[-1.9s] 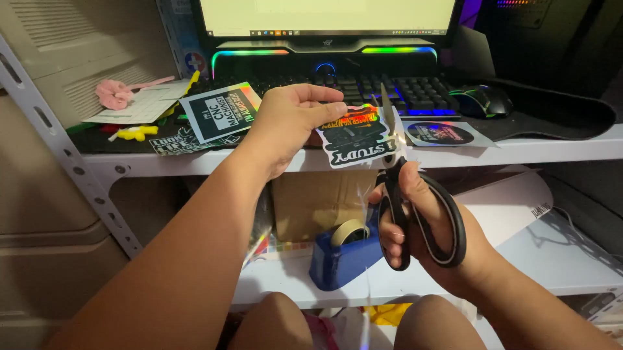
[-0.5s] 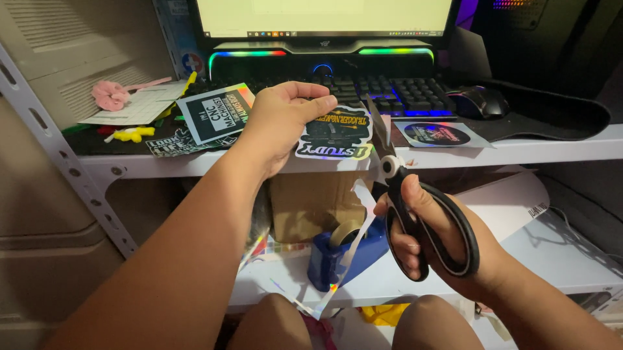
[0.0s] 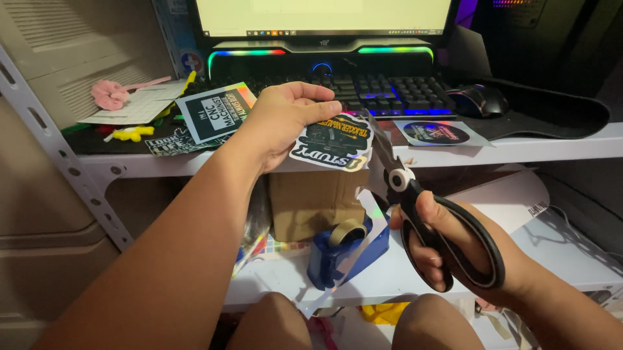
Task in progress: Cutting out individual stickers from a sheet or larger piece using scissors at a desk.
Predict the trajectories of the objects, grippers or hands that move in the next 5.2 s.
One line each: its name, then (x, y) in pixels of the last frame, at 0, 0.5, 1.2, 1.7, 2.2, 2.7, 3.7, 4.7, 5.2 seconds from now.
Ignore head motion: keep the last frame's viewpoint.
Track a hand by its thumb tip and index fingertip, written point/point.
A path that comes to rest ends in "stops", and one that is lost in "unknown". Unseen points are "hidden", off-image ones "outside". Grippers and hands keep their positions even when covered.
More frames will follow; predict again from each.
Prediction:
black and white scissors: (404, 189) (397, 186) (426, 105) (465, 106) (541, 62) (595, 70) (563, 113) (533, 103) (528, 24)
holographic "I Study Triggernometry" sticker: (334, 141) (336, 136) (346, 158) (378, 116) (421, 66) (442, 64) (435, 109) (353, 91) (406, 105)
thin holographic offcut strip: (361, 245) (317, 320) hidden hidden hidden hidden hidden hidden hidden
left hand: (341, 108)/(334, 99) (340, 106)/(334, 99) (363, 107)/(371, 108) (332, 103)/(325, 77) (364, 46)/(349, 19) (392, 24)/(367, 20) (409, 106)/(387, 50) (323, 92)/(301, 50) (364, 113)/(378, 81)
right hand: (424, 194)/(391, 231) (412, 189)/(380, 232) (385, 155)/(394, 133) (396, 147)/(418, 126) (435, 115)/(431, 129) (472, 116)/(492, 82) (467, 127)/(480, 128) (455, 122)/(457, 116) (460, 104)/(453, 42)

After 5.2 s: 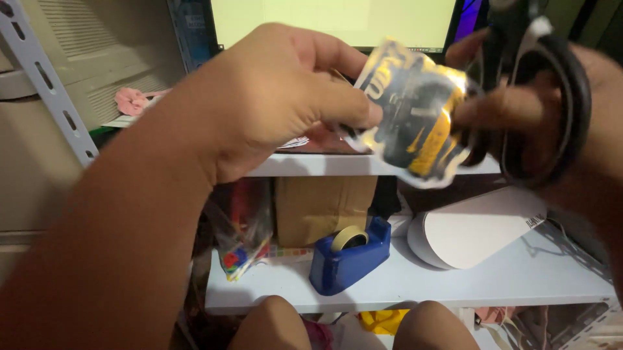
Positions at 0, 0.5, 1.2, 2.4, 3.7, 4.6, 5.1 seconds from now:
black and white scissors: (516, 49) (469, 109) (422, 108) (524, 41) (371, 171) (381, 158) (385, 153)
holographic "I Study Triggernometry" sticker: (411, 115) (388, 27) (399, 32) (381, 40) (310, 99) (322, 82) (329, 73)
left hand: (376, 120)/(388, 94) (380, 7)/(358, 12) (385, 24)/(367, 43) (416, 86)/(421, 88) (338, 114)/(323, 113) (349, 101)/(339, 106) (360, 96)/(353, 93)
right hand: (458, 115)/(452, 62) (497, 129)/(401, 137) (538, 207)/(417, 195) (459, 80)/(455, 46) (360, 185)/(340, 203) (401, 163)/(358, 229) (422, 157)/(360, 229)

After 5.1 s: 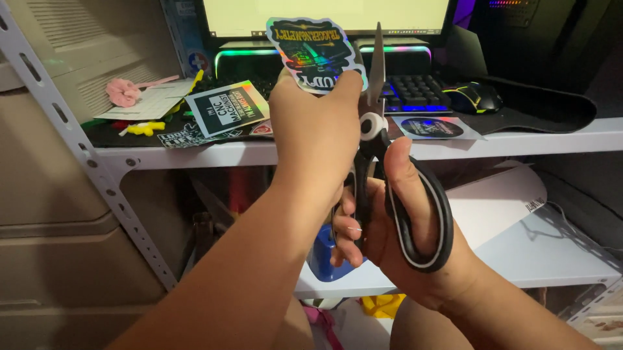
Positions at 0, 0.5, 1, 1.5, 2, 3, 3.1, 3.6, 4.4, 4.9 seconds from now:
left hand: (346, 79)/(340, 77) (345, 80)/(336, 80) (350, 78)/(339, 73) (346, 79)/(336, 79) (344, 81)/(328, 90) (341, 80)/(332, 75) (339, 81)/(331, 73) (342, 79)/(333, 70) (340, 85)/(329, 86) (339, 84)/(330, 86)
right hand: (409, 140)/(349, 214) (406, 140)/(348, 217) (407, 139)/(352, 218) (403, 143)/(352, 219) (406, 142)/(353, 218) (401, 143)/(353, 220) (400, 142)/(355, 221) (402, 143)/(354, 223) (399, 144)/(350, 222) (397, 143)/(353, 223)

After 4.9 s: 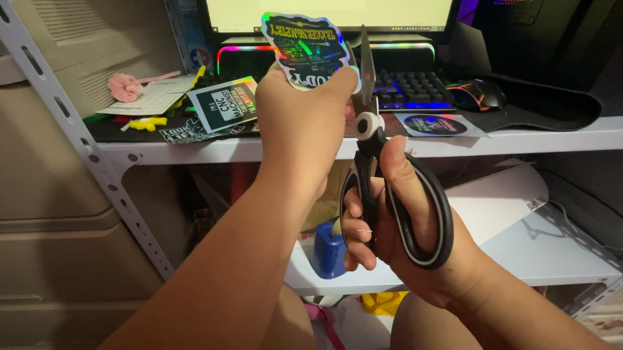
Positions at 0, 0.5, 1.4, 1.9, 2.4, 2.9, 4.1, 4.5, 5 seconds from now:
holographic "I Study Triggernometry" sticker: (309, 52) (306, 49) (308, 52) (313, 55) (313, 56) (321, 54) (321, 55) (320, 56) (328, 52)

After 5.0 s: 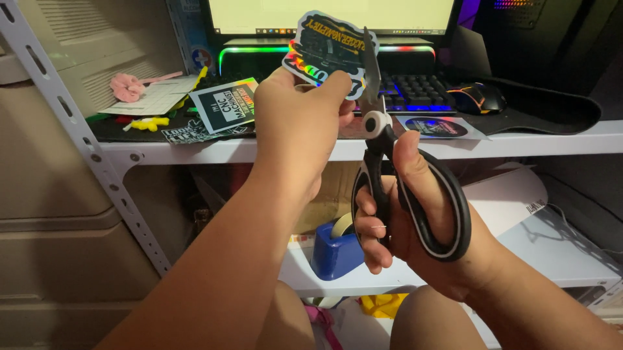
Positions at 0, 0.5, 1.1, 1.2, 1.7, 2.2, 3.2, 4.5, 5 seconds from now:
holographic "I Study Triggernometry" sticker: (331, 53) (335, 55) (344, 55) (345, 54) (349, 50) (359, 46) (343, 62) (337, 74) (333, 76)
left hand: (340, 79)/(340, 81) (341, 84)/(336, 85) (346, 75)/(332, 67) (345, 74)/(331, 68) (338, 68)/(322, 58) (338, 67)/(329, 65) (345, 76)/(343, 75) (362, 88)/(309, 79) (358, 73)/(329, 83)
right hand: (414, 134)/(369, 219) (415, 136)/(370, 220) (412, 138)/(362, 221) (414, 137)/(366, 221) (416, 134)/(374, 219) (413, 137)/(365, 220) (434, 137)/(376, 219) (442, 125)/(373, 215) (436, 128)/(376, 216)

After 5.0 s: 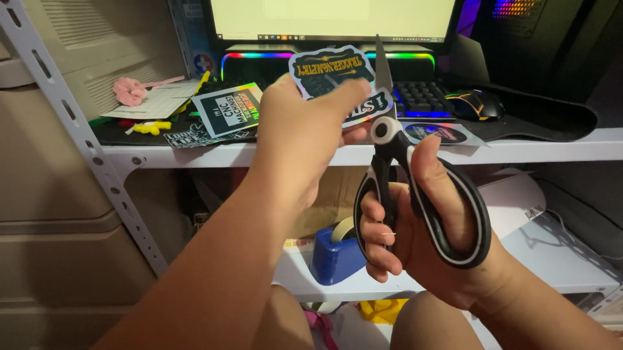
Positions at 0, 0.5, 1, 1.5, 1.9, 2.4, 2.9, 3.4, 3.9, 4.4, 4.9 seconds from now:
holographic "I Study Triggernometry" sticker: (337, 84) (341, 87) (339, 87) (340, 87) (342, 87) (341, 99) (363, 107) (365, 107) (356, 105) (349, 103) (345, 100)
left hand: (361, 81)/(333, 91) (354, 90)/(309, 100) (354, 94)/(343, 89) (357, 92)/(343, 88) (355, 92)/(327, 98) (348, 90)/(331, 56) (369, 96)/(342, 73) (371, 95)/(339, 76) (360, 97)/(334, 75) (352, 93)/(337, 71) (357, 96)/(342, 79)
right hand: (437, 135)/(378, 222) (439, 141)/(367, 225) (428, 145)/(369, 225) (427, 147)/(366, 225) (432, 145)/(376, 226) (430, 147)/(375, 228) (439, 139)/(378, 220) (435, 137)/(377, 219) (432, 142)/(381, 222) (432, 145)/(383, 225) (425, 152)/(383, 230)

